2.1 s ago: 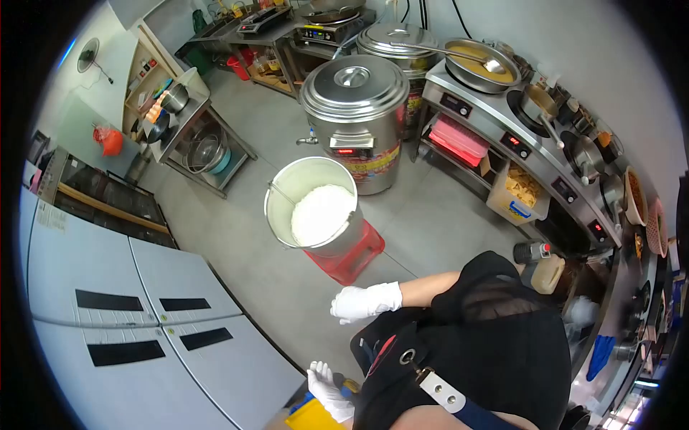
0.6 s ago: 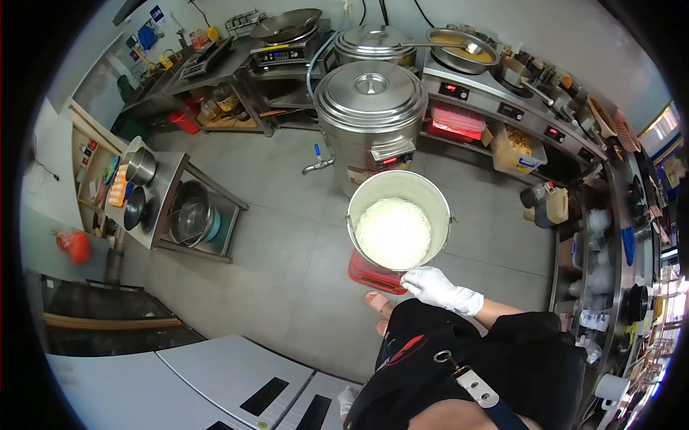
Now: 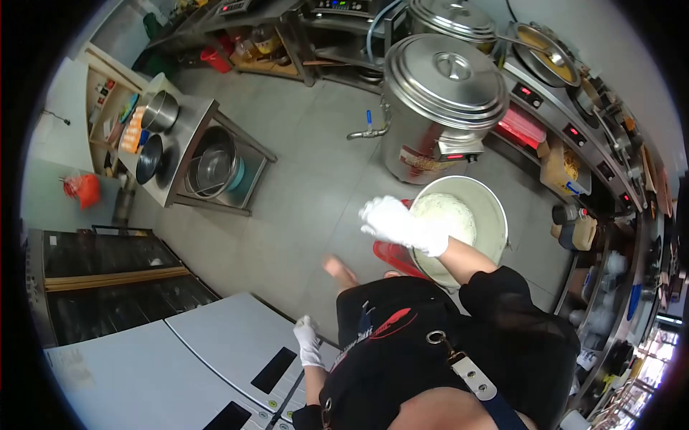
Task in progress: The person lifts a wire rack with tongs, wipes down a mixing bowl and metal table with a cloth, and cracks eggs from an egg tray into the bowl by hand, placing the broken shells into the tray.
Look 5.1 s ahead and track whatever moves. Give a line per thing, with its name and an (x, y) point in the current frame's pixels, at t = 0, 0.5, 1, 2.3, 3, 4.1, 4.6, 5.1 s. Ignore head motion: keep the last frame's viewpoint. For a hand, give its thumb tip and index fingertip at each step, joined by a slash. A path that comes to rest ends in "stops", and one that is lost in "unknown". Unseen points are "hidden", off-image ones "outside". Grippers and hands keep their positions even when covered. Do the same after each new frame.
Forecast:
metal tray with wire rack: outside outside outside outside outside outside outside (215, 7)
long dark chopstick tongs: hidden hidden hidden outside outside outside outside (213, 2)
left hand: (306, 315)/(311, 318) (254, 159)/(262, 154) (237, 74)/(239, 66) (159, 105)/(172, 107) (162, 118)/(173, 115) (224, 3)/(225, 6) (217, 3)/(218, 4) (201, 16)/(202, 17)
right hand: (364, 229)/(370, 220) (257, 192)/(254, 180) (245, 104)/(242, 95) (200, 61)/(203, 60) (190, 46)/(193, 45) outside outside (213, 6)/(215, 5)

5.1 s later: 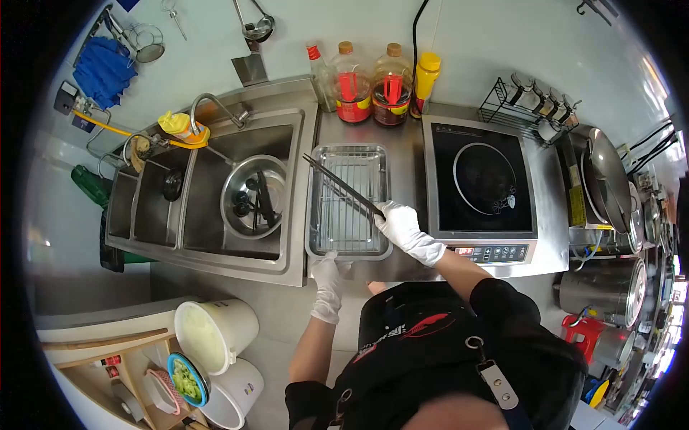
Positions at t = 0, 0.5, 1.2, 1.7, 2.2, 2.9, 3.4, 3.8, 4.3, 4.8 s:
metal tray with wire rack: (349, 201) (348, 183) (359, 180) (359, 180) (359, 180) hidden hidden hidden hidden hidden
long dark chopstick tongs: (347, 188) (363, 190) (385, 204) (385, 204) (385, 204) hidden hidden hidden hidden hidden
left hand: (333, 251)/(335, 251) (334, 227)/(337, 229) (344, 245)/(344, 242) (411, 200)/(407, 199) (438, 202)/(435, 207) (554, 354)/(567, 350) outside outside outside/(512, 429) outside
right hand: (376, 217)/(380, 212) (365, 214)/(371, 213) (442, 230)/(448, 220) (529, 254)/(530, 250) (534, 254)/(527, 251) (478, 419)/(480, 421) outside outside outside outside

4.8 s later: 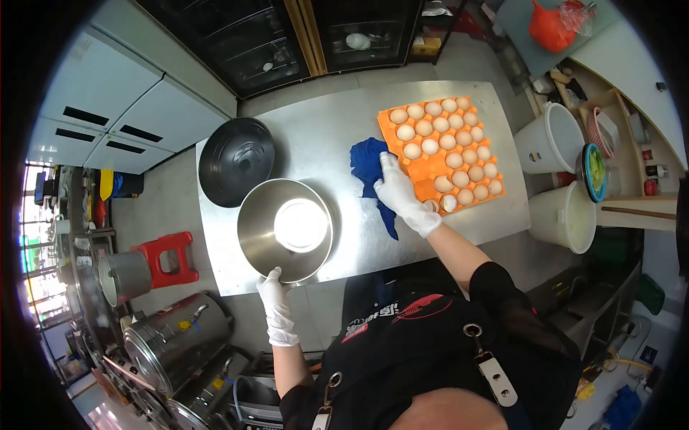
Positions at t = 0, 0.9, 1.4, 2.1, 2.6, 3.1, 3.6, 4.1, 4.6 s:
steel mixing bowl: (285, 230) (355, 184) (367, 182) stops
larger blue cloth: (384, 204) (400, 267) (397, 269) (343, 237) stops
smaller blue cloth: (368, 161) (339, 199) (322, 224) (322, 224) hidden hidden hidden hidden hidden
left hand: (276, 267)/(278, 264) (333, 227)/(335, 225) (325, 236)/(327, 239) (288, 257)/(269, 256) (366, 228)/(361, 210) (348, 241)/(336, 228) (366, 244)/(356, 231) (365, 251)/(355, 238) (346, 220)/(337, 207)
right hand: (381, 182)/(382, 156) (395, 267)/(382, 264) (397, 262)/(379, 254) (484, 210)/(481, 210) (514, 192)/(513, 189) (515, 170)/(513, 167) (511, 173)/(509, 169) (510, 171)/(509, 167) (498, 181)/(499, 170)

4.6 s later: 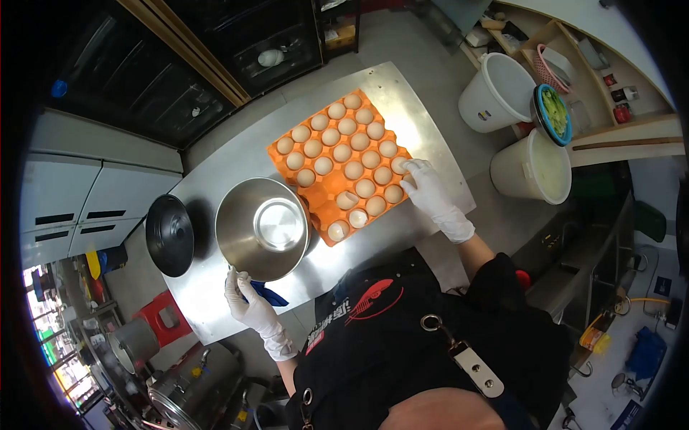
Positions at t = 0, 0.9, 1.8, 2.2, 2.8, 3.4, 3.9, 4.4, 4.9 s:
left hand: (240, 280)/(232, 270) (240, 287)/(233, 278) (258, 279)/(250, 269) (260, 277)/(251, 267) (253, 282)/(246, 272) (257, 274)/(249, 263) (251, 287)/(243, 277) (250, 280)/(243, 269) (250, 276)/(243, 266)
right hand: (403, 180)/(403, 165) (339, 179)/(337, 163) (370, 193)/(368, 183) (369, 196)/(364, 182) (394, 151)/(391, 139) (372, 197)/(369, 182) (313, 189)/(308, 177) (333, 171)/(336, 151) (315, 180)/(313, 164)

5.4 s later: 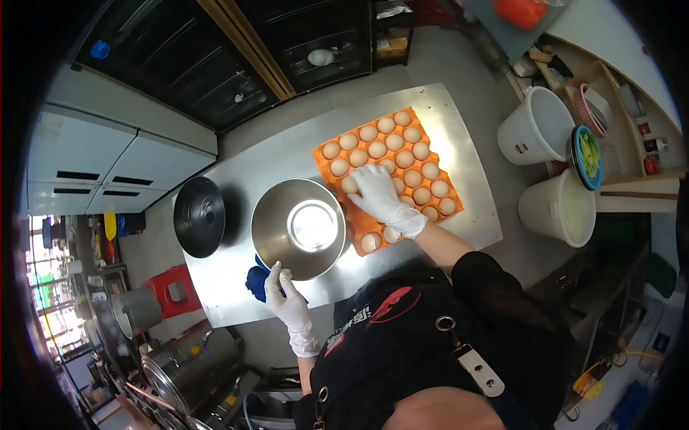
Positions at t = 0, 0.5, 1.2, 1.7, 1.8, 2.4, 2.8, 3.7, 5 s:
brown egg: (350, 185) (342, 199) (297, 222) (292, 226) (292, 226) (266, 224) (292, 224) (362, 223) (362, 223)
brown egg: (395, 186) (395, 186) (395, 186) (395, 186) (395, 186) (395, 186) (395, 186) (395, 186) (333, 204)
left hand: (282, 275)/(276, 265) (284, 272)/(279, 262) (290, 241)/(279, 217) (280, 246)/(274, 224) (277, 245)/(271, 224) (252, 252)/(232, 224) (271, 250)/(260, 221) (295, 248)/(281, 231) (333, 264)/(326, 251)
right hand: (356, 191)/(354, 178) (349, 213)/(336, 189) (297, 228)/(285, 217) (291, 236)/(280, 221) (292, 233)/(277, 217) (286, 238)/(260, 215) (311, 231)/(292, 209) (377, 223)/(367, 202) (337, 221)/(322, 197)

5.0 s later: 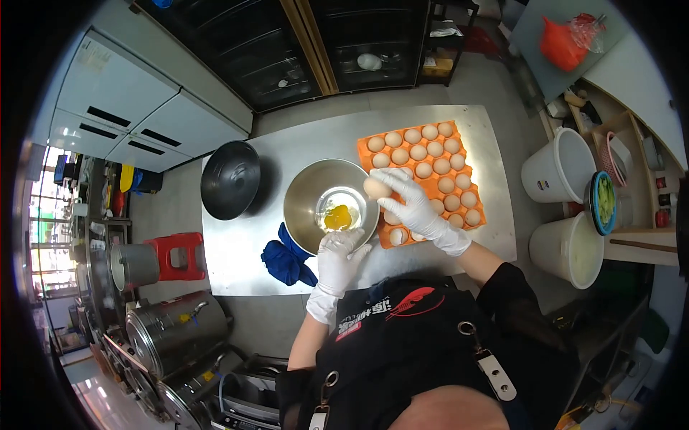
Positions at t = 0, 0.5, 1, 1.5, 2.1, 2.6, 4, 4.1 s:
brown egg: (377, 187) (342, 205) (340, 205) (338, 203) (334, 196) (322, 204) (318, 206) (317, 208)
left hand: (363, 246)/(359, 231) (333, 219)/(331, 196) (329, 218)/(329, 195) (327, 214)/(326, 192) (312, 214)/(313, 195) (301, 212)/(304, 179) (299, 213)/(289, 181) (305, 218)/(296, 188)
right hand: (380, 201)/(372, 176) (343, 208)/(332, 199) (335, 212)/(327, 203) (333, 210)/(324, 196) (343, 202)/(319, 181) (346, 212)/(326, 195) (337, 215)/(333, 190) (334, 218)/(327, 197)

